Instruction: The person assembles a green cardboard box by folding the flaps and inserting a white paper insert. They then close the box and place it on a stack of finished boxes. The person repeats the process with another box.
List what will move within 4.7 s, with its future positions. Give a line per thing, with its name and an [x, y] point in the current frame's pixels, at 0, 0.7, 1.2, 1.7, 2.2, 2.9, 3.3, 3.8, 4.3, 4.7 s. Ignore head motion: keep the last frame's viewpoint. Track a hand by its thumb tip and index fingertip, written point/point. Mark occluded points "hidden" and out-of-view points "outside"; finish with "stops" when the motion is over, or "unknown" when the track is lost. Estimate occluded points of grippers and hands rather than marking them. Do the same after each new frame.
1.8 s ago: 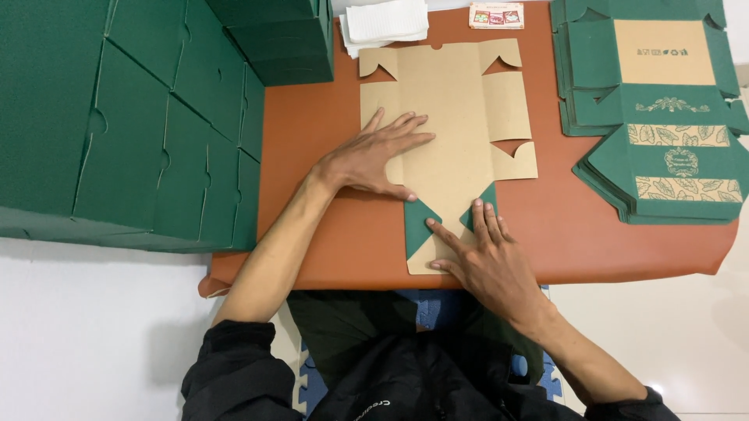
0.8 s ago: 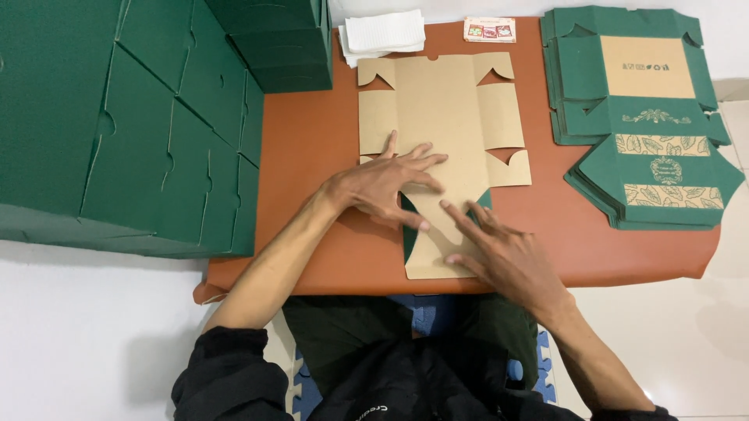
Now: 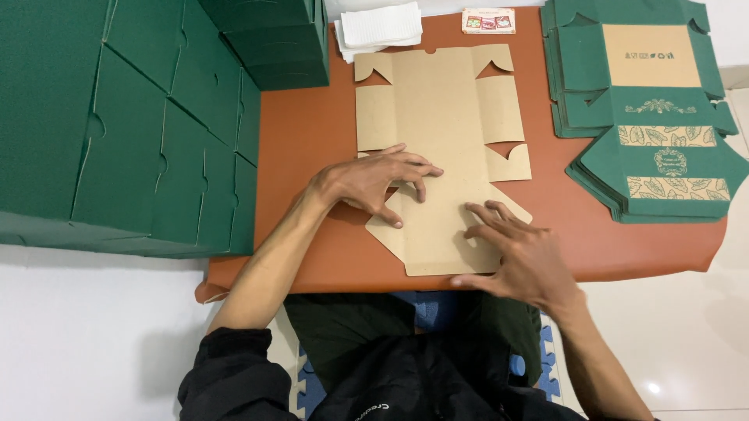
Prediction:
left hand: [401, 231]/[424, 202] [424, 267]/[430, 206] [424, 267]/[429, 204] [423, 266]/[430, 204] [425, 265]/[430, 205] [408, 160]/[415, 154] [387, 123]/[373, 143] [400, 124]/[406, 123] [394, 153]/[401, 123] [400, 181]/[401, 134]
right hand: [450, 276]/[466, 241] [438, 256]/[471, 237] [468, 261]/[472, 240] [471, 261]/[471, 240] [496, 196]/[521, 150] [479, 169]/[472, 164] [470, 173]/[459, 168] [444, 166]/[455, 166] [431, 168]/[459, 169] [431, 168]/[459, 169]

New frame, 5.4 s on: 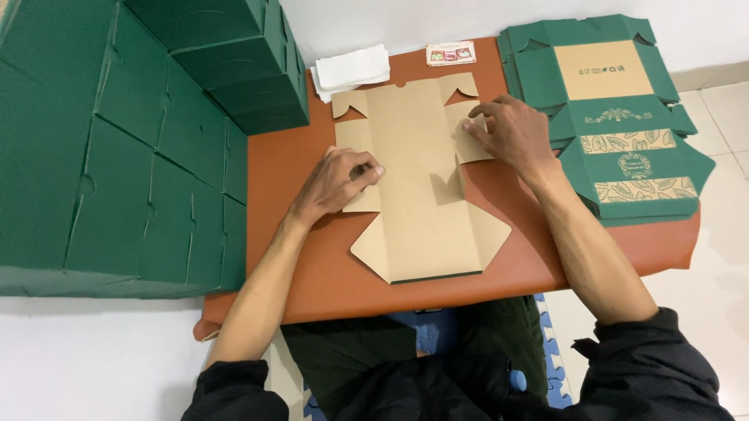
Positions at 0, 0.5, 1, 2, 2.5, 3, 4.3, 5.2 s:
green and brown cardboard box blank: [418, 178] [422, 177] [419, 169] [423, 145] [417, 164] [415, 163] [416, 162] [412, 148]
left hand: [383, 170]/[377, 183] [394, 243]/[398, 226] [406, 260]/[405, 255] [388, 172]/[360, 136] [382, 193]/[347, 136] [402, 186]/[401, 142] [423, 213]/[409, 147] [394, 176]/[358, 105]
right hand: [469, 129]/[471, 120] [461, 162]/[484, 169] [500, 239]/[443, 204] [472, 121]/[478, 69] [443, 143]/[442, 116] [425, 150]/[427, 123] [412, 210]/[411, 136] [436, 164]/[432, 97]

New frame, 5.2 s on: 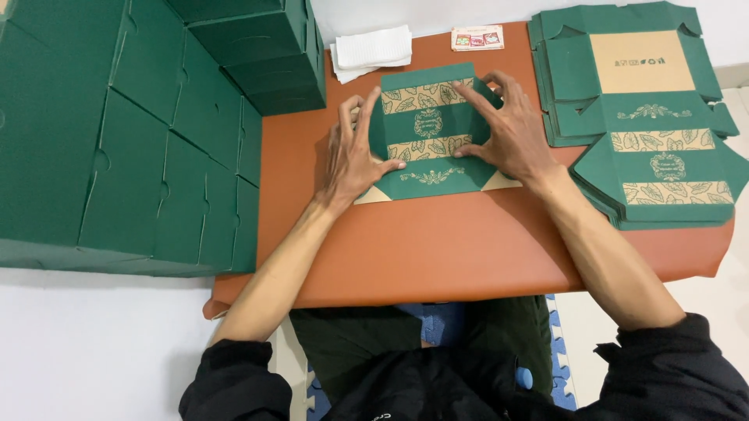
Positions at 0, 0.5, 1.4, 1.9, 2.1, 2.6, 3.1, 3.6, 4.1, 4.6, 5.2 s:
green and brown cardboard box blank: [431, 138] [431, 141] [427, 160] [428, 161] [426, 161] [442, 180] [453, 172] [445, 166] [433, 192] [432, 186] [432, 178]
left hand: [409, 167]/[377, 90] [393, 151]/[381, 119] [386, 185]/[403, 175] [420, 180]/[423, 156] [423, 182]/[423, 155] [429, 200]/[439, 175] [443, 222]/[460, 196] [420, 192]/[409, 177] [402, 201]/[422, 163] [396, 145]/[393, 134] [428, 200]/[442, 173]
right hand: [454, 156]/[456, 85] [466, 132]/[473, 110] [445, 164]/[451, 167] [436, 167]/[441, 164] [443, 156]/[444, 153] [445, 148]/[433, 136] [443, 145]/[433, 131] [470, 140]/[485, 142] [447, 177]/[459, 154] [462, 145]/[467, 133] [482, 93]/[487, 91]

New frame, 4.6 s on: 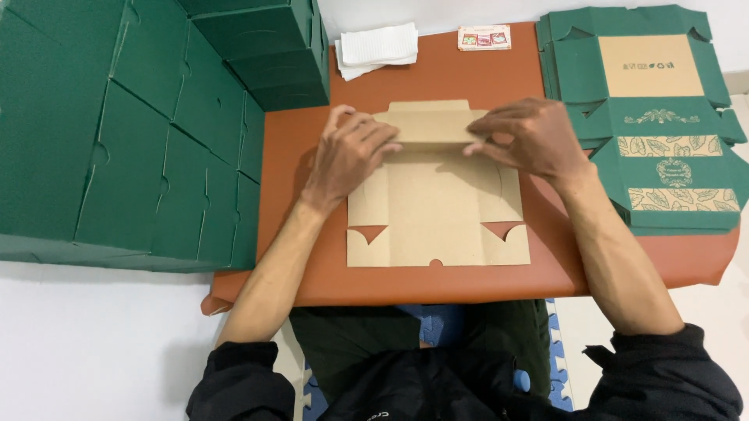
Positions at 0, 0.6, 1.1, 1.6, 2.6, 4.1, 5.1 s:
left hand: [400, 144]/[398, 133] [432, 201]/[446, 173] [438, 224]/[451, 192] [437, 224]/[452, 192] [375, 235]/[352, 211] [436, 310]/[437, 251] [435, 235]/[432, 189]
right hand: [467, 146]/[473, 134] [489, 94]/[495, 92] [510, 217]/[537, 196] [470, 254]/[462, 245] [455, 260]/[460, 250] [452, 291]/[452, 246] [446, 234]/[445, 192]

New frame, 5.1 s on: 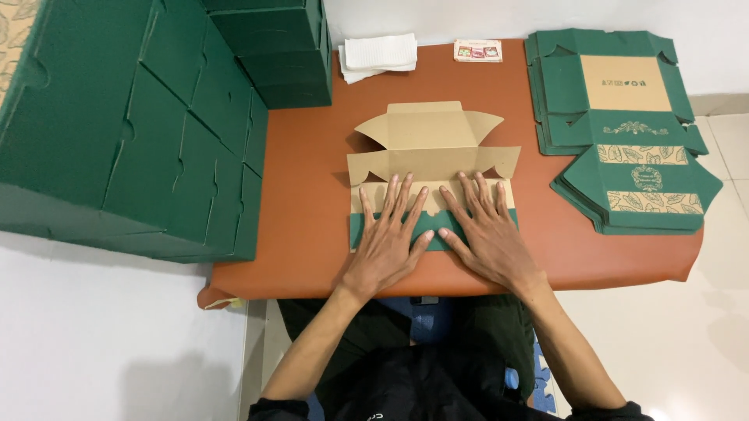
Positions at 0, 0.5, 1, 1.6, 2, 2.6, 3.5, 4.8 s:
green and brown cardboard box blank: [433, 179] [432, 176] [433, 175] [435, 189] stops
left hand: [431, 230]/[429, 187] [431, 235]/[430, 192] [432, 235]/[430, 193] [447, 270]/[437, 265] [439, 275]/[432, 264] [438, 273]/[437, 251] [384, 207]/[384, 184] [374, 192]/[373, 161]
right hand: [440, 230]/[440, 190] [437, 231]/[440, 190] [436, 231]/[441, 190] [501, 178]/[493, 179] [491, 182]/[492, 177] [481, 196]/[479, 166] [444, 224]/[441, 193] [442, 225]/[439, 193]

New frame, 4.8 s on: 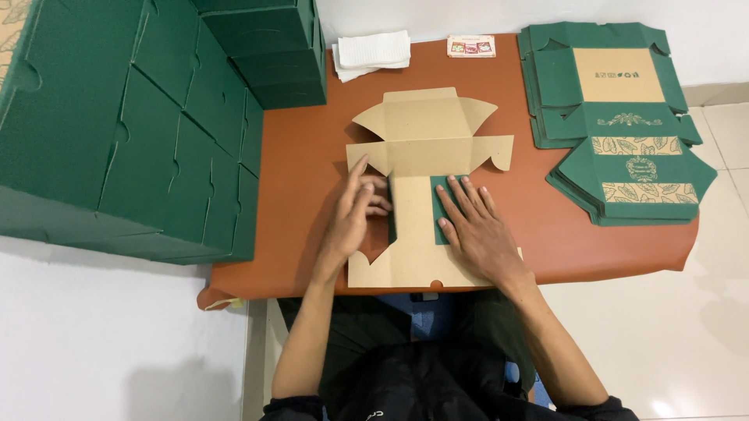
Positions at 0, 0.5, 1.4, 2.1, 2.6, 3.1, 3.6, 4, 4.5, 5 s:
green and brown cardboard box blank: [428, 189] [429, 189] [437, 197] [468, 160] [465, 149] [473, 132] [480, 125] stops
left hand: [371, 190]/[369, 159] [443, 234]/[419, 196] [384, 214]/[396, 184] [415, 124]/[415, 91] [374, 137]/[390, 108] [353, 193]/[389, 138] [417, 155]/[404, 153] [418, 163]/[419, 140] [422, 169]/[424, 143] [428, 172]/[436, 141]
right hand: [439, 221]/[436, 189] [439, 221]/[436, 188] [504, 153]/[502, 126] [543, 200]/[570, 168] [438, 191]/[434, 176] [444, 149]/[440, 146] [437, 155]/[430, 146] [432, 157]/[429, 154] [437, 159]/[431, 155] [438, 165]/[431, 151]

